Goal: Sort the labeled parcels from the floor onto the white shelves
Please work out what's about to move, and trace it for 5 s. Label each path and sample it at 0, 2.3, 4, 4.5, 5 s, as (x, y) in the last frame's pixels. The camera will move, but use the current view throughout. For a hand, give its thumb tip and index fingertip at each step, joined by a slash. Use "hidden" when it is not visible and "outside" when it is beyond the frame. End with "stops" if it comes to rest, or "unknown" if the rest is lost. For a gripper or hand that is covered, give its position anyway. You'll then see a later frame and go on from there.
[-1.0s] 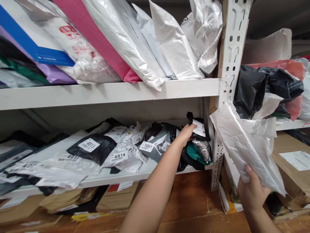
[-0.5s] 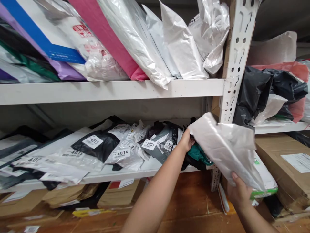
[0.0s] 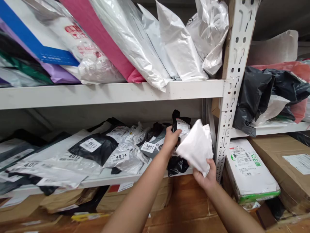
white plastic mailer bag: (196, 148) (179, 176) (217, 158) (219, 159) (221, 160)
small black parcel with white label: (181, 127) (187, 134) (187, 137) (191, 144) (195, 141)
left hand: (180, 129)/(173, 124) (190, 140)/(183, 135) (199, 140)/(192, 144) (193, 138)/(191, 141) (196, 136)/(193, 139)
right hand: (204, 161)/(198, 153) (194, 169)/(191, 162) (206, 164)/(204, 157) (207, 162)/(204, 159) (209, 161)/(204, 154)

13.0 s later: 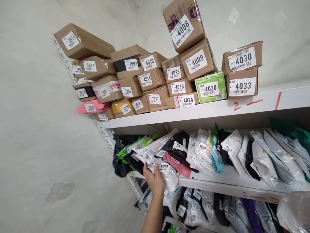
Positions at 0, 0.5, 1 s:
white parcel labeled 6005: (167, 174) (170, 169) (171, 166)
left hand: (154, 163)/(146, 162) (159, 158)/(152, 161) (185, 160)/(168, 152)

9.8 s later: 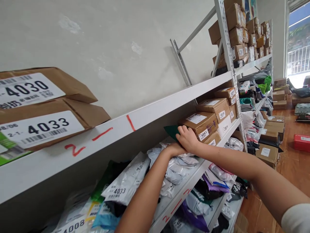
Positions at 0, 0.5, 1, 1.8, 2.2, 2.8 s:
white plastic mailer bag: (189, 156) (187, 155) (184, 153) (183, 151) (181, 154) (177, 157)
dark green mailer bag: (173, 132) (175, 134) (183, 138) stops
right hand: (179, 137)/(178, 137) (185, 141)/(183, 140) (186, 153)/(181, 150) (193, 153)/(187, 149) (193, 167)/(187, 156) (166, 193)/(165, 182)

